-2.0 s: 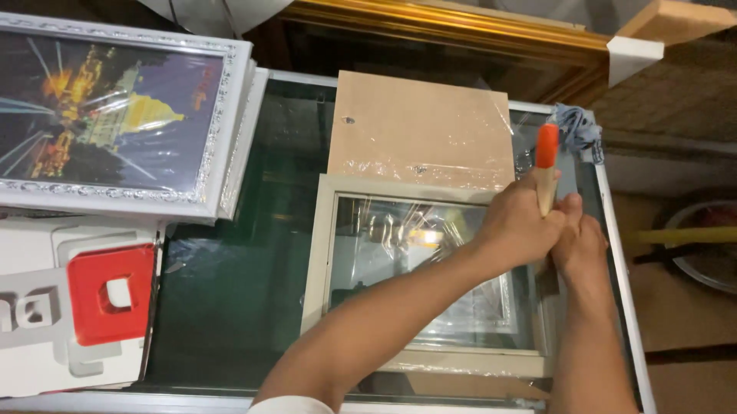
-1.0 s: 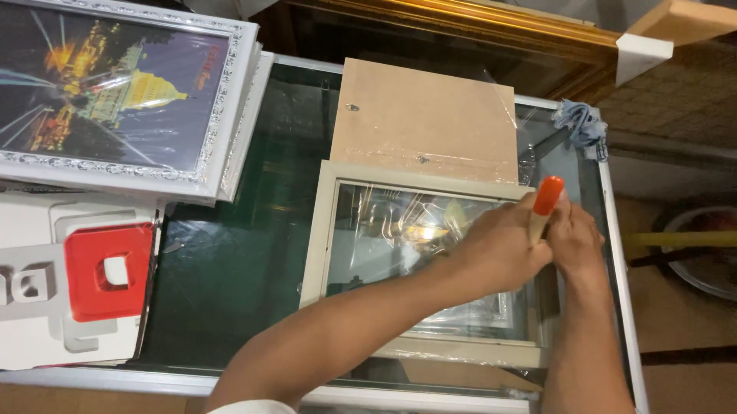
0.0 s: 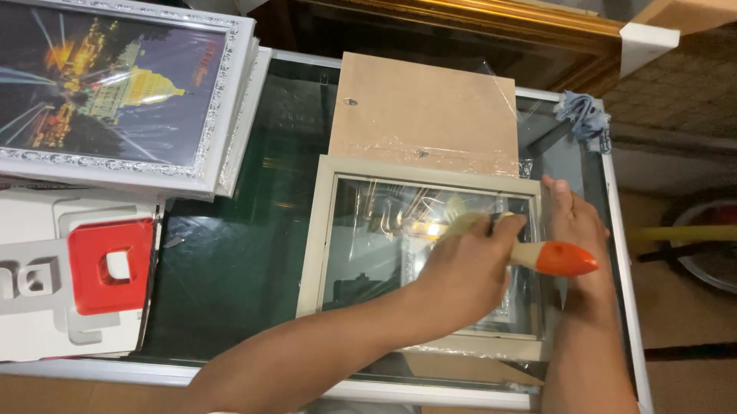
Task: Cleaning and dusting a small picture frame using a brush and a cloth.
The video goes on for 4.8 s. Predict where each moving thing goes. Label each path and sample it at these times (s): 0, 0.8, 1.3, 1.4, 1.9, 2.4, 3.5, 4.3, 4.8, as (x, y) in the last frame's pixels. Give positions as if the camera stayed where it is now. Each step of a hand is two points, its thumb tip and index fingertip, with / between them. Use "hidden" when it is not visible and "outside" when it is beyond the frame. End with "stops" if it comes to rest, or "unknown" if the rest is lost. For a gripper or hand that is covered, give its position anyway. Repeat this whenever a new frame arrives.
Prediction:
wide paintbrush with orange-tipped wooden handle: (507, 250) (400, 216) (507, 295) (537, 295) (461, 262) (366, 276) (485, 265) (386, 145) (419, 256)
left hand: (499, 266)/(516, 221) (399, 241)/(418, 191) (489, 312)/(516, 263) (528, 310)/(554, 261) (459, 288)/(481, 241) (361, 299)/(380, 240) (488, 290)/(501, 249) (386, 170)/(406, 157) (405, 277)/(437, 276)

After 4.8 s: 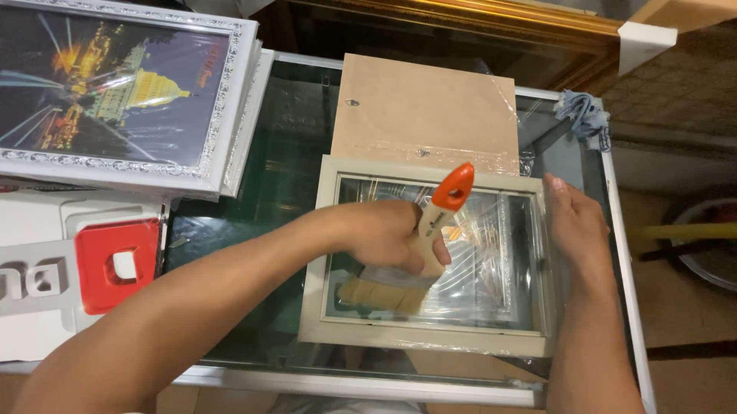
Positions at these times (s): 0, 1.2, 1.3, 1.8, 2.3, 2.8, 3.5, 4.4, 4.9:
wide paintbrush with orange-tipped wooden handle: (420, 247) (479, 175) (486, 230) (479, 153) (515, 199) (561, 258) (541, 157) (561, 198) (561, 204)
left hand: (406, 267)/(438, 267) (490, 199)/(502, 200) (484, 267)/(503, 254) (481, 158)/(514, 145) (528, 214)/(521, 218) (565, 283)/(581, 274) (575, 157)/(569, 141) (336, 133)/(326, 157) (329, 159)/(329, 157)
right hand: (556, 185)/(548, 182) (552, 179)/(549, 181) (555, 182)/(550, 179) (554, 183)/(551, 183) (572, 177)/(554, 180) (614, 179)/(569, 203) (499, 223)/(551, 149) (547, 216)/(570, 181) (557, 211)/(566, 181)

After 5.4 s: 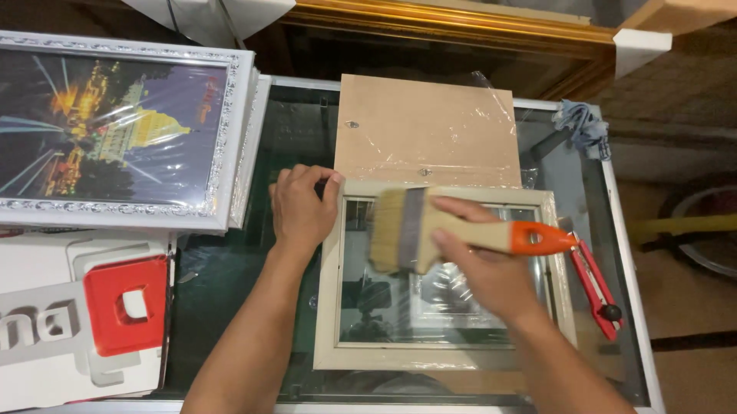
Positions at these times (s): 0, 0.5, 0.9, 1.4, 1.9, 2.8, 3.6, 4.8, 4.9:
wide paintbrush with orange-tipped wooden handle: (455, 233) (571, 231) (586, 239) (588, 370) (513, 230) (557, 291) (508, 304) (461, 272) (450, 318)
right hand: (432, 235)/(433, 200) (551, 235)/(548, 193) (568, 241)/(566, 214) (579, 388)/(547, 351) (503, 243)/(494, 212) (547, 316)/(529, 294) (499, 320)/(475, 291) (446, 281)/(437, 262) (445, 331)/(418, 307)

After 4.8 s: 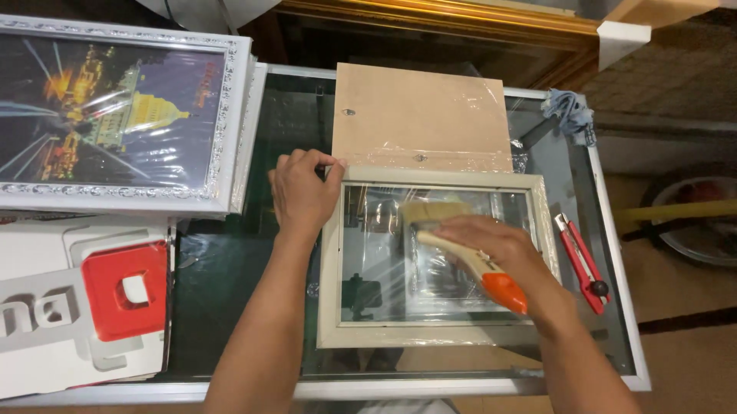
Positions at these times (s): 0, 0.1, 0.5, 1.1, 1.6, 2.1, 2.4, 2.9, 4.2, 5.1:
wide paintbrush with orange-tipped wooden handle: (458, 247) (450, 290) (407, 212) (425, 298) (623, 285) (434, 256) (608, 256) (424, 234) (654, 199) (546, 219)
right hand: (445, 257)/(435, 238) (445, 303)/(419, 281) (405, 229)/(392, 199) (404, 308)/(394, 269) (609, 285)/(604, 258) (419, 258)/(414, 231) (599, 254)/(595, 234) (407, 237)/(402, 210) (640, 199)/(651, 175) (538, 231)/(531, 210)

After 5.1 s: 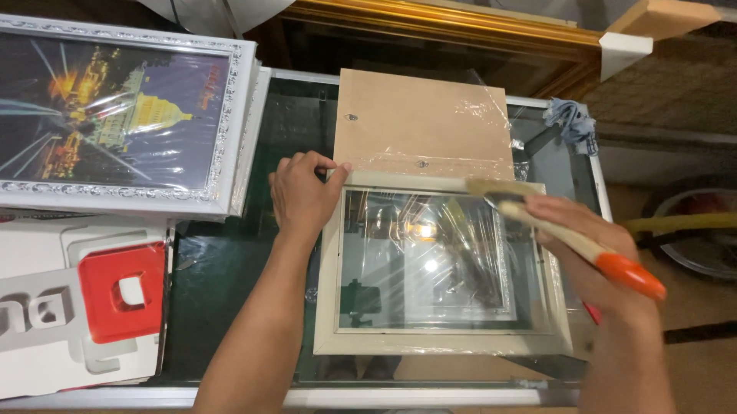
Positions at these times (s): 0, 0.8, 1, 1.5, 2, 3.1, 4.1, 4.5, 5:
wide paintbrush with orange-tipped wooden handle: (547, 227) (463, 222) (456, 230) (466, 242) (454, 323) (415, 278) (535, 194) (560, 208) (549, 327)
right hand: (539, 239)/(533, 218) (457, 231)/(445, 209) (442, 234)/(435, 211) (446, 241)/(441, 220) (453, 346)/(415, 310) (399, 287)/(388, 256) (525, 199)/(528, 164) (553, 216)/(548, 195) (559, 344)/(533, 327)

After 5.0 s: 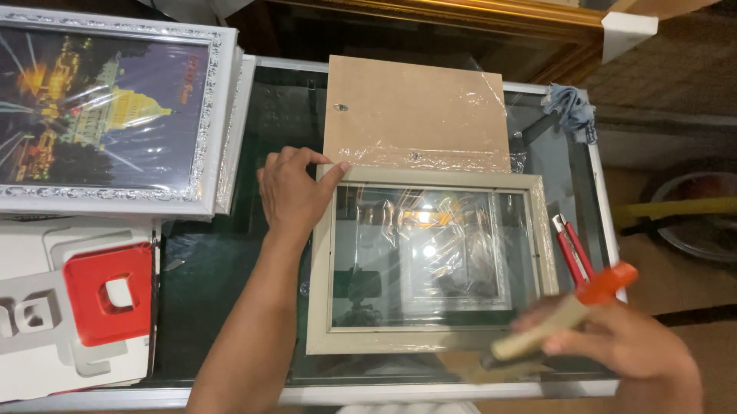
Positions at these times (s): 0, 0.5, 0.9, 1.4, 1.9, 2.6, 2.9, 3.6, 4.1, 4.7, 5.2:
wide paintbrush with orange-tipped wooden handle: (541, 331) (498, 223) (478, 312) (427, 232) (386, 245) (394, 311) (402, 248) (443, 135) (483, 146) (513, 154) (536, 174)
left hand: (344, 168)/(325, 170) (340, 169)/(325, 167) (341, 168)/(326, 167) (341, 168)/(325, 168) (325, 160)/(323, 161) (357, 155)/(347, 146) (415, 271)/(430, 234) (465, 166)/(463, 151) (502, 164)/(494, 151) (530, 168)/(519, 159) (559, 189)/(529, 180)
right hand: (551, 349)/(525, 331) (482, 235)/(483, 212) (474, 332)/(458, 317) (409, 243)/(407, 222) (378, 257)/(391, 261) (390, 330)/(400, 323) (434, 270)/(433, 239) (521, 195)/(508, 174) (535, 191)/(513, 173) (560, 185)/(524, 173) (580, 189)/(525, 183)

